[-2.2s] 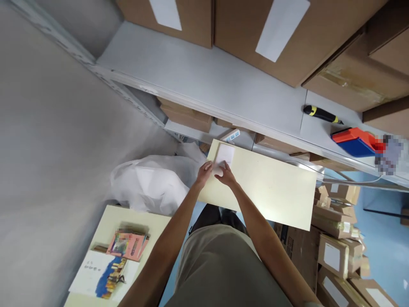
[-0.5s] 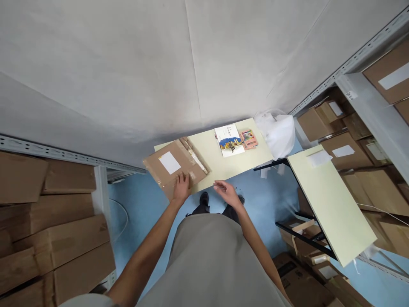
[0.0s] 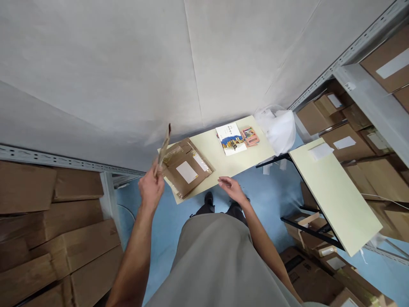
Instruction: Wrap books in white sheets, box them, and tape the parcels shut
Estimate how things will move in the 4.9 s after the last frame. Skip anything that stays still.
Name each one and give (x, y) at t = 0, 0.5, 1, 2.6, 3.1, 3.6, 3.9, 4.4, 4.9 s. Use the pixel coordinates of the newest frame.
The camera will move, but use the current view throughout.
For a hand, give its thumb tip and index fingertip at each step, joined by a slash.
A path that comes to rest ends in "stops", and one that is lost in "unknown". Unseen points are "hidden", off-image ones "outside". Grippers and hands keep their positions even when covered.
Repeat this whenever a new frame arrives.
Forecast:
small cardboard box with white label: (164, 149) (243, 169) (314, 180) (354, 180) (363, 180) (362, 180) (359, 180) (362, 186) (367, 186)
left hand: (163, 170)/(163, 166) (239, 167)/(230, 166) (311, 170)/(301, 164) (354, 161)/(342, 164) (355, 169)/(350, 162) (362, 176)/(355, 173) (357, 171)/(350, 165) (357, 175)/(355, 172) (365, 173)/(361, 172)
right hand: (219, 183)/(217, 179) (274, 173)/(271, 167) (340, 194)/(332, 192) (384, 196)/(369, 191) (393, 187)/(380, 188) (380, 185)/(372, 185) (381, 192)/(374, 190) (383, 199)/(375, 198) (391, 199)/(378, 199)

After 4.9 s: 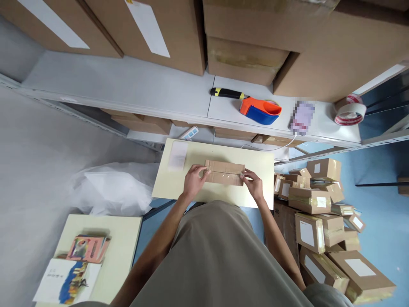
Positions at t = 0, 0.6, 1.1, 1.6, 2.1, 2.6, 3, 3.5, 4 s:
small cardboard box with white label: (224, 173) (222, 170) (222, 170) (222, 170) (222, 170) (222, 170) (222, 170) (217, 170) (215, 170)
orange and blue tape dispenser: (260, 110) (260, 110) (231, 163) (212, 176) (208, 184) (224, 183) (219, 173) (208, 172) (214, 174)
left hand: (209, 170)/(209, 167) (233, 129)/(237, 126) (218, 178)/(217, 174) (194, 176)/(198, 170) (192, 173)/(196, 175) (191, 168)/(195, 171) (197, 167)/(200, 171) (205, 169)/(206, 168) (212, 175)/(214, 165)
right hand: (242, 174)/(242, 173) (255, 115)/(262, 110) (222, 173)/(225, 166) (206, 186)/(213, 179) (203, 190)/(216, 187) (216, 185)/(237, 188) (209, 174)/(232, 179) (198, 172)/(222, 177) (203, 175)/(229, 179)

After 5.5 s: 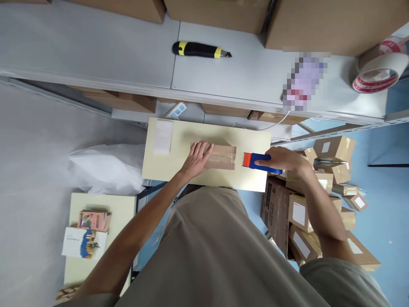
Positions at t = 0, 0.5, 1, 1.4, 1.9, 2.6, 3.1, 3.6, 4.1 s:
small cardboard box with white label: (215, 156) (214, 157) (215, 158) (210, 162) (210, 162) (211, 159) (206, 144) (206, 155) (204, 153)
orange and blue tape dispenser: (259, 162) (248, 162) (246, 163) (254, 138) (238, 72) (242, 73) stops
left hand: (209, 166)/(212, 145) (208, 166)/(213, 146) (208, 169)/(214, 146) (229, 164)/(228, 131) (225, 128)/(223, 92) (194, 154)/(195, 158) (185, 158)/(186, 156) (183, 165)/(186, 161) (187, 155)/(183, 147)
right hand: (253, 163)/(267, 167) (245, 162)/(255, 159) (244, 164)/(251, 166) (248, 143)/(261, 142) (235, 85)/(245, 71) (227, 160)/(231, 160) (226, 164)/(227, 158) (226, 168)/(224, 165) (224, 159)/(225, 157)

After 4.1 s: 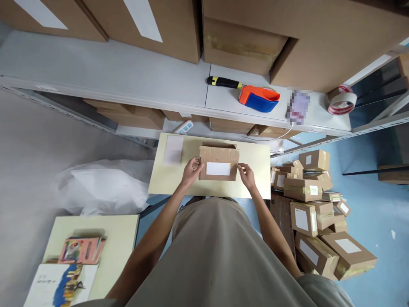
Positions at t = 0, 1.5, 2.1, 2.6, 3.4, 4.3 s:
white-wrapped book: (173, 150) (173, 150) (173, 150) (176, 153) (214, 173) (225, 165)
left hand: (203, 164)/(198, 157) (189, 155)/(188, 157) (168, 152)/(162, 149) (169, 154)/(170, 156) (197, 175)/(206, 161) (216, 163)/(220, 164)
right hand: (239, 165)/(237, 165) (244, 159)/(247, 164) (169, 159)/(174, 153) (171, 160)/(178, 156) (209, 175)/(210, 168) (236, 172)/(238, 160)

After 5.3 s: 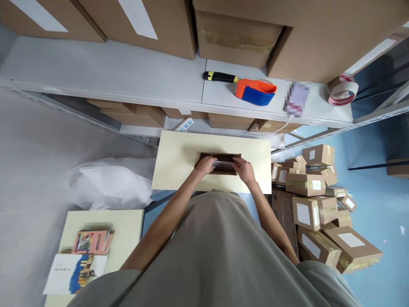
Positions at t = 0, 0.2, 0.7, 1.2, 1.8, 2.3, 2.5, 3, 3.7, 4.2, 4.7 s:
orange and blue tape dispenser: (256, 91) (256, 91) (256, 91) (256, 91) (256, 91) (256, 91) (256, 91) (254, 91) (219, 149) (199, 167) (195, 173)
left hand: (213, 167)/(218, 163) (205, 169)/(205, 159) (208, 172)/(204, 156) (203, 161)/(203, 157) (203, 161)/(205, 161) (203, 161)/(203, 161) (205, 152)/(206, 152) (232, 107)/(235, 107) (211, 161)/(211, 159) (187, 161)/(191, 153) (179, 168)/(187, 164)
right hand: (234, 166)/(231, 158) (235, 160)/(230, 154) (228, 152)/(228, 146) (233, 162)/(232, 160) (235, 167)/(236, 166) (235, 166)/(236, 167) (241, 154)/(240, 153) (253, 98)/(258, 88) (217, 158)/(222, 156) (202, 174)/(212, 170) (202, 182)/(211, 177)

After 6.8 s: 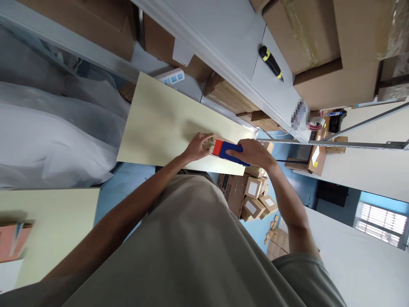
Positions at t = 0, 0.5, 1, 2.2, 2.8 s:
small cardboard box with white label: (212, 146) (217, 147) (216, 147) (221, 149) (220, 149)
orange and blue tape dispenser: (231, 152) (243, 155) (236, 154) (250, 159) (244, 158)
left hand: (208, 150)/(213, 136) (209, 149)/(212, 142) (208, 149)/(210, 141) (210, 141)/(205, 140) (210, 143)/(205, 142)
right hand: (225, 151)/(239, 155) (238, 154)/(248, 158) (234, 154)/(238, 154) (250, 159)/(251, 159) (244, 160)/(246, 159)

